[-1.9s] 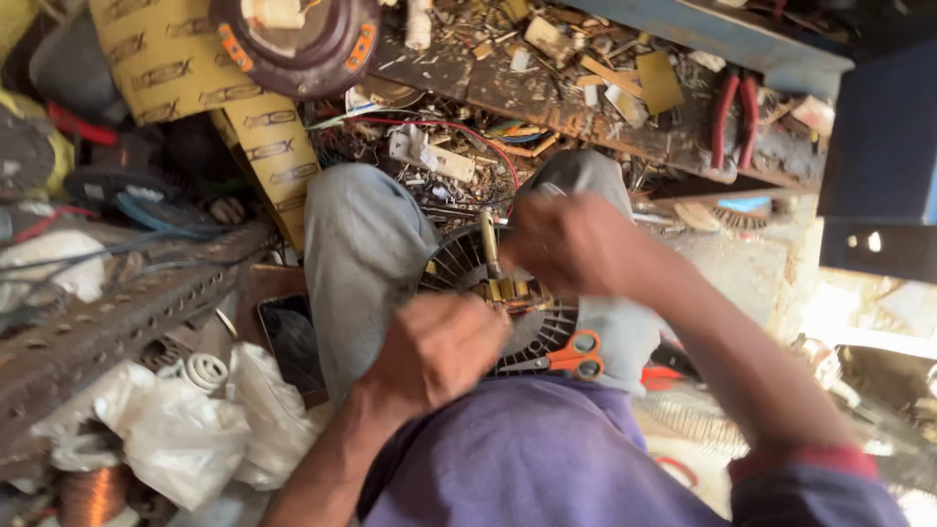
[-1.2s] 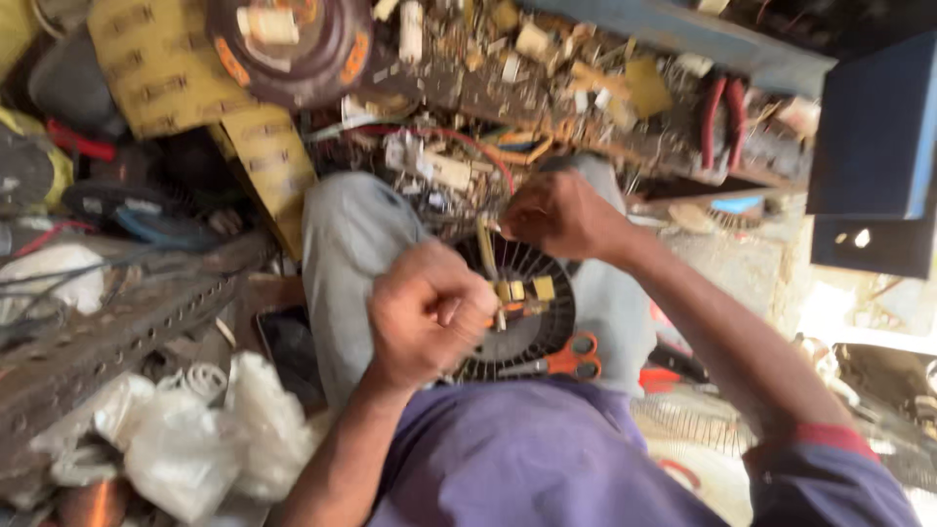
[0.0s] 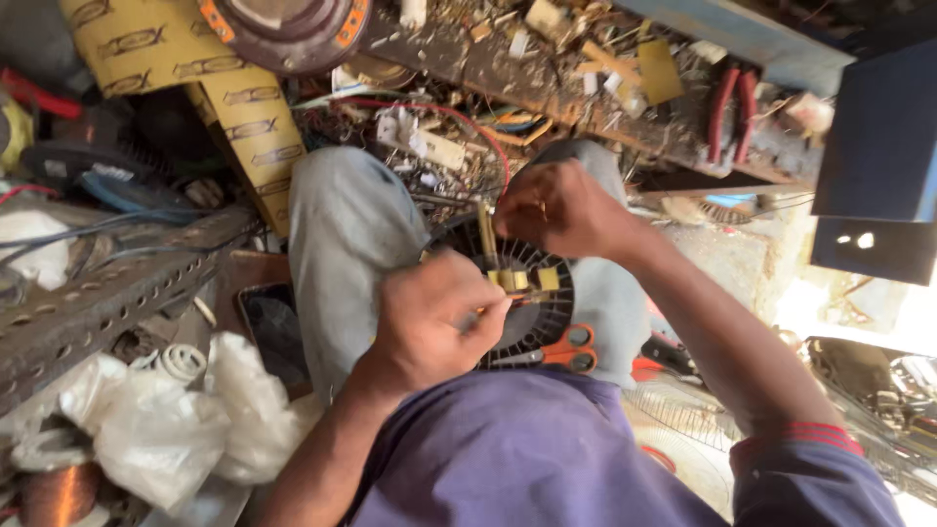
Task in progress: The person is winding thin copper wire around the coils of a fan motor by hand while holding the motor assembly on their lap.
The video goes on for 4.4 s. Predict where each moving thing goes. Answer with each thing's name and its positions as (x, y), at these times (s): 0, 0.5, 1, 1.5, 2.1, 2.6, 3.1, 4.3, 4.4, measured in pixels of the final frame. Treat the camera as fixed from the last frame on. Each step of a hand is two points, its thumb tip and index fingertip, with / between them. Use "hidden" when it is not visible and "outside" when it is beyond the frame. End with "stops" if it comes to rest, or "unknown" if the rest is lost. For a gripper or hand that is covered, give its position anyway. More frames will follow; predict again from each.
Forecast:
thin copper wire strand: (505, 263) (524, 295) (522, 286) (538, 288) (540, 275) (547, 233) (511, 259) (511, 256) (547, 235)
left hand: (507, 313)/(501, 303) (511, 330)/(510, 325) (517, 272)/(511, 255) (531, 262)/(513, 242) (523, 257)/(511, 244) (525, 245)/(507, 234) (519, 286)/(497, 297) (518, 287)/(497, 297) (529, 247)/(510, 243)
right hand: (511, 236)/(503, 232) (543, 305)/(522, 300) (563, 352)/(552, 343) (571, 311)/(562, 297) (584, 285)/(577, 276) (553, 235)/(544, 229) (520, 223)/(512, 213) (523, 222)/(510, 215) (560, 227)/(550, 216)

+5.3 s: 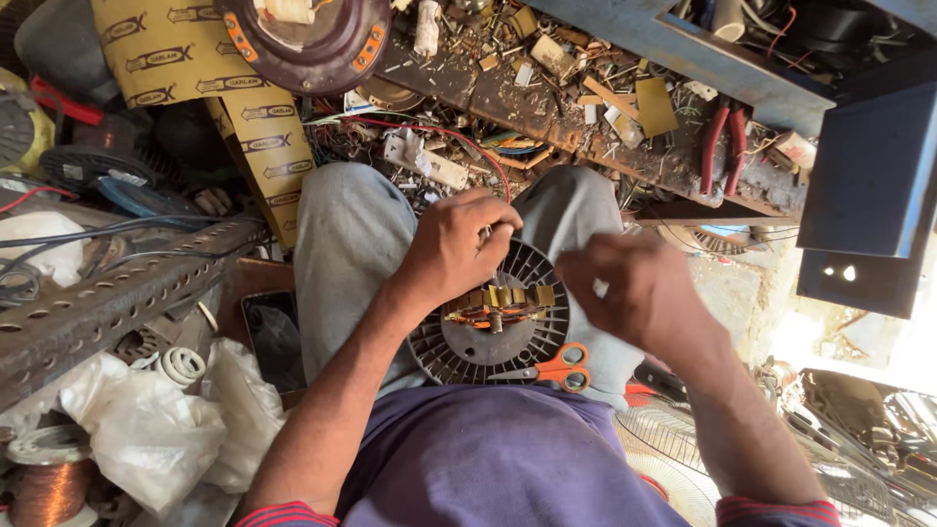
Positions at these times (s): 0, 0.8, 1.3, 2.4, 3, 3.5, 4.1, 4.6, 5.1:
thin copper wire strand: (539, 252) (548, 265) (483, 274) (526, 201) (525, 201) (525, 199) (527, 194) (520, 240) (512, 315)
left hand: (506, 226)/(511, 224) (536, 265)/(516, 253) (472, 316)/(464, 308) (295, 338)/(228, 303) (340, 298)/(313, 268) (493, 324)/(489, 303) (494, 325)/(493, 304) (504, 267)/(494, 244) (504, 343)/(505, 328)
right hand: (569, 278)/(566, 275) (569, 250)/(566, 247) (508, 244)/(502, 237) (493, 234)/(503, 233) (490, 235)/(500, 231) (491, 233)/(500, 229) (493, 232)/(503, 227) (517, 228)/(526, 219) (528, 309)/(540, 299)

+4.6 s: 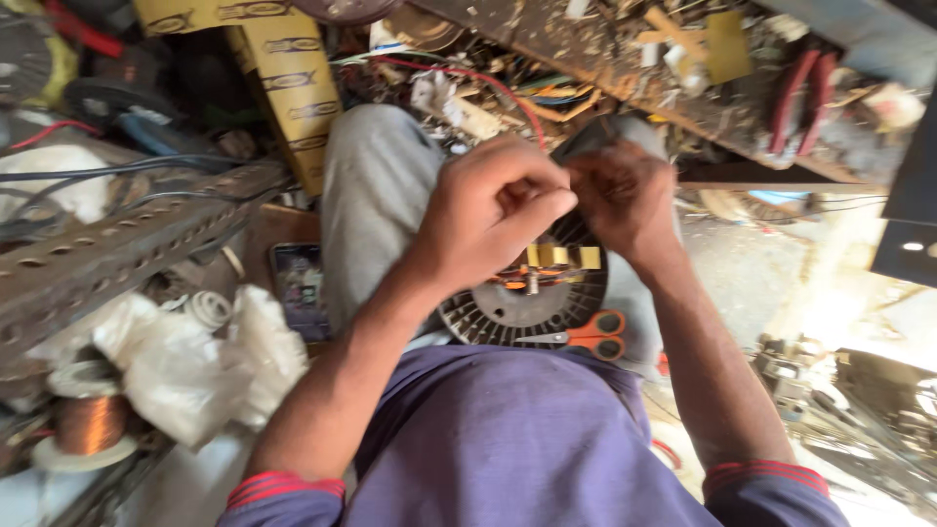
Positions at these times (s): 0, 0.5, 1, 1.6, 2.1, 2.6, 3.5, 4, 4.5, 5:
thin copper wire strand: (571, 190) (560, 272) (571, 275) (561, 276) (580, 264) (587, 256) (561, 236) (565, 269) (574, 280) (582, 276)
left hand: (554, 218)/(544, 193) (551, 303)/(552, 286) (562, 239)/(559, 230) (564, 243)/(549, 231) (572, 226)/(562, 215) (583, 216)/(575, 201) (552, 278)/(540, 282) (565, 317)/(576, 300) (561, 255)/(549, 246) (575, 229)/(567, 217)
right hand: (566, 177)/(577, 167) (577, 267)/(592, 257) (593, 360)/(579, 347) (591, 343)/(581, 333) (602, 322)/(590, 321) (619, 261)/(609, 258) (571, 219)/(559, 213) (593, 267)/(574, 255) (612, 333)/(586, 318) (612, 341)/(590, 333)

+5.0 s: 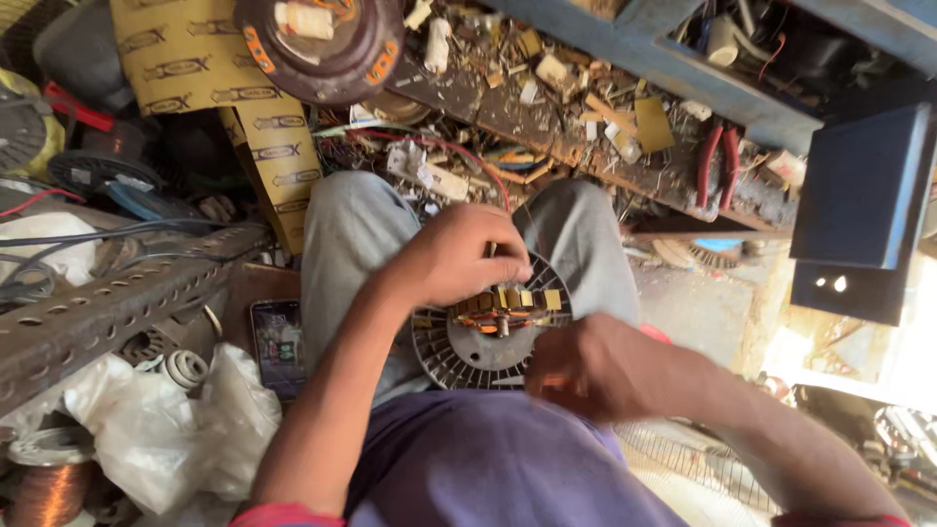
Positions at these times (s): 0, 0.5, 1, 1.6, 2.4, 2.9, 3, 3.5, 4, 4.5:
thin copper wire strand: (530, 315) (547, 298) (556, 263) (551, 276) (533, 311) (534, 300) (537, 310) (531, 288) (539, 303) (543, 294)
left hand: (522, 275)/(514, 265) (537, 274)/(518, 260) (536, 269)/(524, 257) (541, 253)/(530, 240) (523, 302)/(520, 296) (522, 275)/(517, 264) (518, 303)/(514, 300) (527, 285)/(517, 274) (521, 285)/(517, 271) (534, 276)/(520, 261)
right hand: (559, 371)/(539, 365) (577, 300)/(559, 298) (566, 262)/(552, 255) (572, 270)/(558, 259) (558, 367)/(541, 347) (562, 374)/(547, 367) (552, 343)/(544, 337) (558, 377)/(552, 372) (564, 348)/(549, 346) (571, 297)/(560, 292)

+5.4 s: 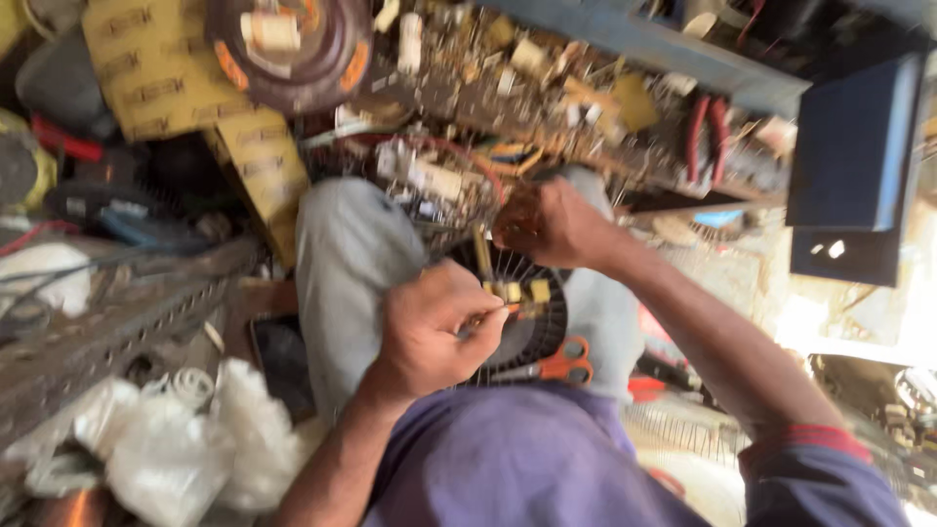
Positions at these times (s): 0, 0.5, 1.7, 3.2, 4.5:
thin copper wire strand: (502, 275) (499, 309) (496, 292) (525, 304) (519, 309)
left hand: (501, 307)/(485, 316) (510, 349)/(508, 344) (501, 323)/(497, 327) (512, 266)/(502, 255) (505, 301)/(501, 296)
right hand: (506, 253)/(495, 249) (523, 289)/(508, 282) (518, 275)/(502, 269) (556, 366)/(542, 360) (551, 351)/(528, 336)

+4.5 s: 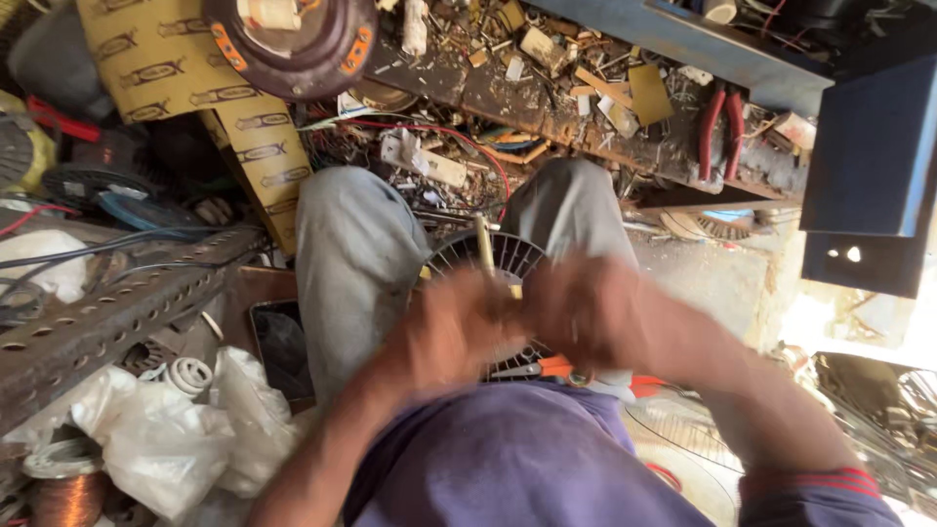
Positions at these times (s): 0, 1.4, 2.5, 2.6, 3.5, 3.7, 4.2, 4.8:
thin copper wire strand: (520, 307) (520, 247) (507, 267) (531, 233) (515, 307) (515, 267) (507, 291) (507, 292)
left hand: (505, 299)/(501, 293) (512, 259)/(496, 261) (508, 299)/(496, 303) (507, 241)/(486, 247) (512, 292)/(510, 287) (515, 298)/(503, 299) (514, 336)/(510, 323) (516, 332)/(507, 316)
right hand: (551, 352)/(527, 336) (530, 221)/(526, 214) (520, 249)/(508, 245) (541, 232)/(530, 224) (556, 372)/(553, 355) (523, 234)/(520, 229) (532, 285)/(522, 271) (535, 280)/(519, 272)

